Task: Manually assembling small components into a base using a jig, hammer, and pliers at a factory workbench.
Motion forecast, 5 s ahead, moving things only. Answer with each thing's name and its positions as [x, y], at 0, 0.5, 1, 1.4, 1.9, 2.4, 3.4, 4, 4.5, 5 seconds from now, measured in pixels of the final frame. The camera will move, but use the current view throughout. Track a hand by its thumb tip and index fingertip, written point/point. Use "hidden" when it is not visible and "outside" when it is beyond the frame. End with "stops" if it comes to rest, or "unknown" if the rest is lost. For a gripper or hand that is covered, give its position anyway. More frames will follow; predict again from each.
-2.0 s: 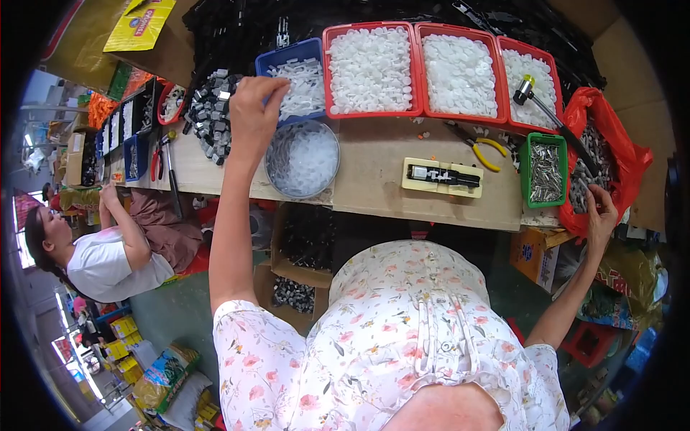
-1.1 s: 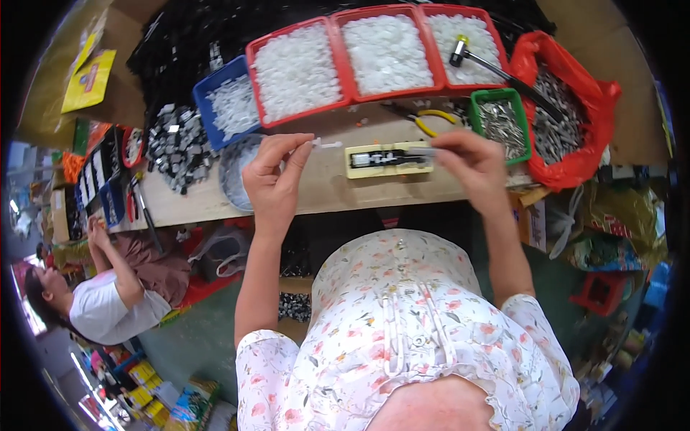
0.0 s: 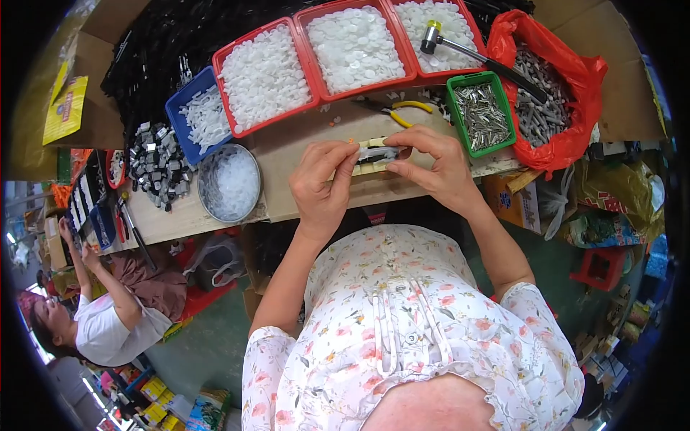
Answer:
small mallet with yellow tip and black grip: [485, 60] [485, 60] [485, 60] [485, 60] [485, 60] [485, 60] [485, 60] [485, 60] [491, 61] [457, 171]
black plastic housing cover: hidden hidden hidden hidden outside [352, 2] [363, 156] [374, 151] stops
left hand: [352, 154]/[353, 146] [365, 165]/[363, 146] [375, 161]/[375, 149] [372, 162]/[374, 153] [375, 161]/[377, 146] [323, 127]/[312, 104] [310, 156]/[294, 129] [372, 173]/[371, 152] [367, 168]/[370, 151] [367, 166]/[372, 152]
right hand: [393, 168]/[391, 144] [409, 164]/[407, 143] [403, 164]/[401, 142] [403, 164]/[402, 148] outside [369, 10]/outside [382, 166]/[379, 145] [393, 150]/[391, 130] [479, 54]/[479, 45] [447, 169]/[446, 156]

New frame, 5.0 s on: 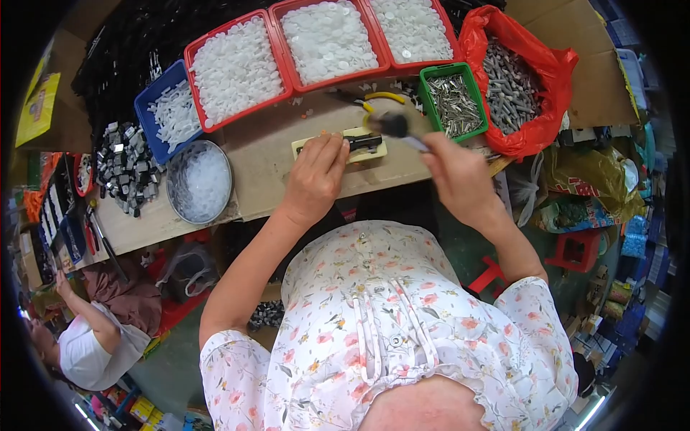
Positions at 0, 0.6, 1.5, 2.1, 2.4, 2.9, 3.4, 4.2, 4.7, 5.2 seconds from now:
small mallet with yellow tip and black grip: [437, 156] [423, 161] [395, 146] [409, 163] [399, 146] [442, 152] [458, 64] stops
yellow-handled pliers: [364, 100] [364, 100] [364, 100] [364, 100] [364, 100] [364, 100] [364, 100] [364, 100] [377, 103] [388, 115]
black plastic housing with fitted components: [349, 145] [349, 145] [349, 145] [349, 145] [349, 145] [349, 145] [349, 145] [313, 130] [315, 149] [324, 131]
black plastic housing cover: [350, 142] [352, 141] [341, 144] [340, 142] [341, 143] [342, 143] [359, 140] [311, 127] [311, 149] [320, 131]
left hand: [340, 159]/[346, 144] [345, 162]/[350, 142] [357, 185]/[353, 162] [338, 172]/[337, 153] [341, 171]/[339, 152] [340, 170]/[339, 153] [346, 156]/[351, 132] [324, 105]/[315, 106] [354, 134]/[328, 137] [328, 129]/[335, 132]
right hand: [424, 157]/[422, 143] [412, 161]/[416, 152] [375, 153]/[369, 135] [400, 162]/[397, 143] [389, 150]/[385, 134] [427, 149]/[428, 131] [445, 57]/[451, 50] [386, 111]/[384, 96] [391, 115]/[391, 105] [412, 134]/[396, 125]

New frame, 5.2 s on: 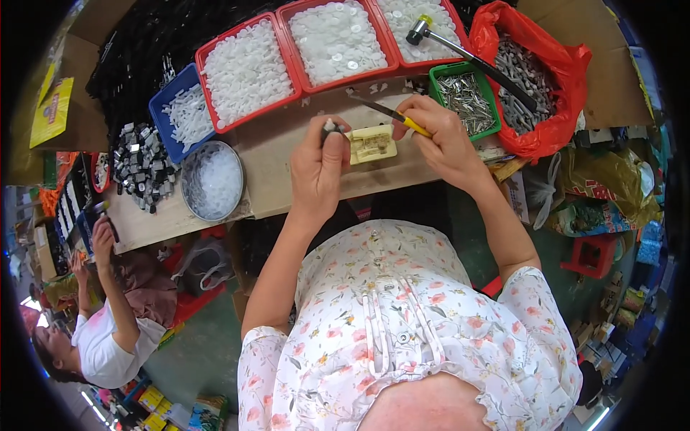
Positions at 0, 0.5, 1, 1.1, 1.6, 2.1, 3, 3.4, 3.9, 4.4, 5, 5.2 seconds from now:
yellow-handled pliers: [397, 115] [400, 157] [386, 171] [375, 168] [387, 114] stops
black plastic housing with fitted components: [331, 133] [346, 166] [333, 217] [314, 227] hidden hidden hidden hidden hidden hidden hidden hidden
black plastic housing cover: [328, 133] [343, 166] [330, 216] [311, 227] hidden hidden hidden hidden hidden hidden hidden hidden
black plastic housing shell: hidden hidden hidden hidden hidden [227, 33] [370, 101] [347, 148] [346, 148] [347, 146] [356, 143] [356, 143]
left hand: [335, 130]/[344, 133] [352, 163]/[357, 178] [322, 180]/[348, 218] [312, 194]/[333, 228] [281, 212]/[285, 204] [224, 28]/[224, 25] [297, 151]/[299, 134] [175, 190]/[165, 182] [179, 191]/[172, 190] [146, 207]/[140, 204] [122, 177]/[116, 168] [122, 169]/[123, 161]
right hand: [422, 135]/[405, 126] [416, 163]/[407, 156] [406, 179]/[395, 169] [399, 171]/[390, 165] [405, 122]/[399, 113] [408, 140]/[396, 114] [369, 122]/[368, 108] [366, 158]/[359, 148] [369, 160]/[361, 154] [361, 154]/[353, 141] [174, 239]/[162, 198] [165, 212]/[168, 173]

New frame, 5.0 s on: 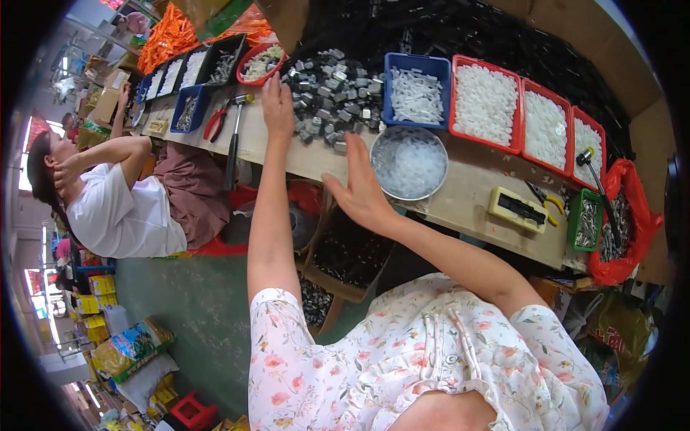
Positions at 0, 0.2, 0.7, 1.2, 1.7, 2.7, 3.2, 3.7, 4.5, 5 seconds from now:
large handful of silver and black caps: [318, 119] [316, 115] [310, 116] [308, 123] [303, 123] [407, 123] [481, 161] stops
left hand: [284, 85]/[280, 74] [290, 79]/[290, 73] [280, 114]/[289, 105] [276, 127]/[290, 108] [268, 124]/[285, 109] [364, 96]/[378, 89] [482, 152]/[478, 146] [417, 207]/[408, 209] [392, 192]/[382, 195] [284, 90]/[295, 91]
right hand: [323, 180]/[341, 136] [323, 149]/[351, 119] [316, 117]/[329, 97] [315, 108]/[316, 104] [311, 105]/[308, 104] [430, 96]/[421, 92] [484, 146]/[484, 143] [467, 213]/[469, 201] [467, 186]/[468, 180] [321, 181]/[324, 129]

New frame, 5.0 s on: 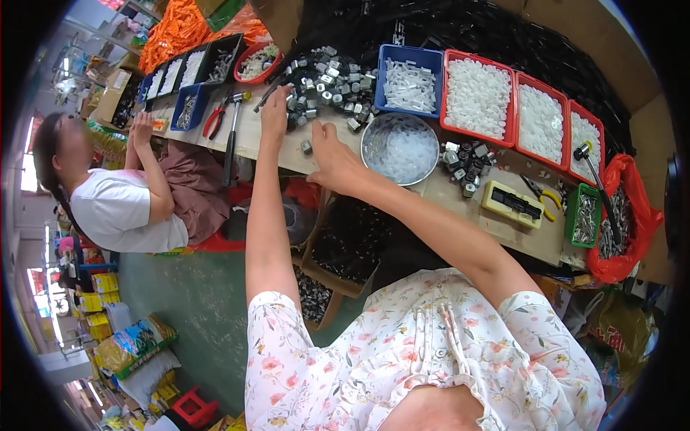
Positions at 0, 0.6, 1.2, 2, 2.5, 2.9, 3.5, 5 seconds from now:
small handful of silver and black caps: [301, 111] [295, 128] [325, 159] [481, 173] [481, 174] [505, 183] stops
small silver metal cap: hidden hidden hidden hidden [494, 163] [500, 187] [503, 192] hidden
left hand: [279, 88]/[290, 89] [279, 107]/[298, 106] [293, 138]/[310, 128] [467, 187]/[470, 159] [469, 185]/[466, 158] [499, 193]/[492, 180] [477, 192]/[482, 175] [457, 193]/[473, 183]
right hand: [314, 176]/[317, 125] [292, 147]/[299, 117] [323, 186]/[316, 139] [478, 180]/[481, 157] [489, 175]/[495, 155] [500, 200]/[499, 176] [503, 199]/[508, 187] [471, 194]/[474, 186]

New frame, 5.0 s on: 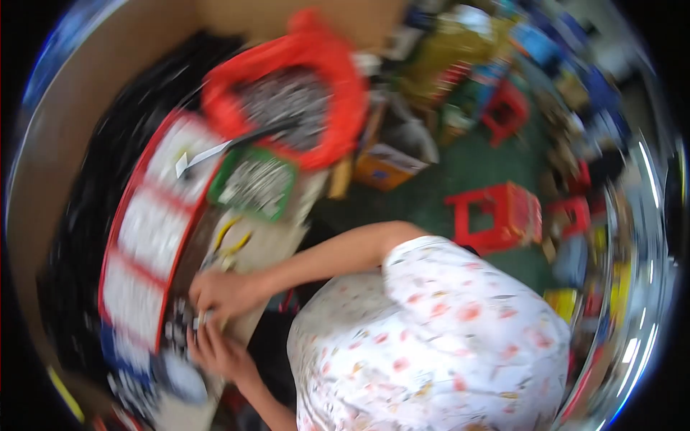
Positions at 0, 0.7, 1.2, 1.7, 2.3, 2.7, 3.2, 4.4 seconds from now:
left hand: [216, 335]/[206, 321] [218, 326]/[210, 314] [221, 320]/[210, 311] [223, 319]/[210, 309] [223, 325]/[209, 316] [227, 321]/[213, 311] [165, 320]/[155, 315] [151, 284]/[145, 279]
right hand: [215, 327]/[210, 316] [219, 319]/[209, 306] [221, 308]/[209, 300] [223, 305]/[213, 299] [223, 306]/[213, 300] [225, 305]/[213, 300] [266, 170]/[262, 165] [267, 172]/[267, 168]

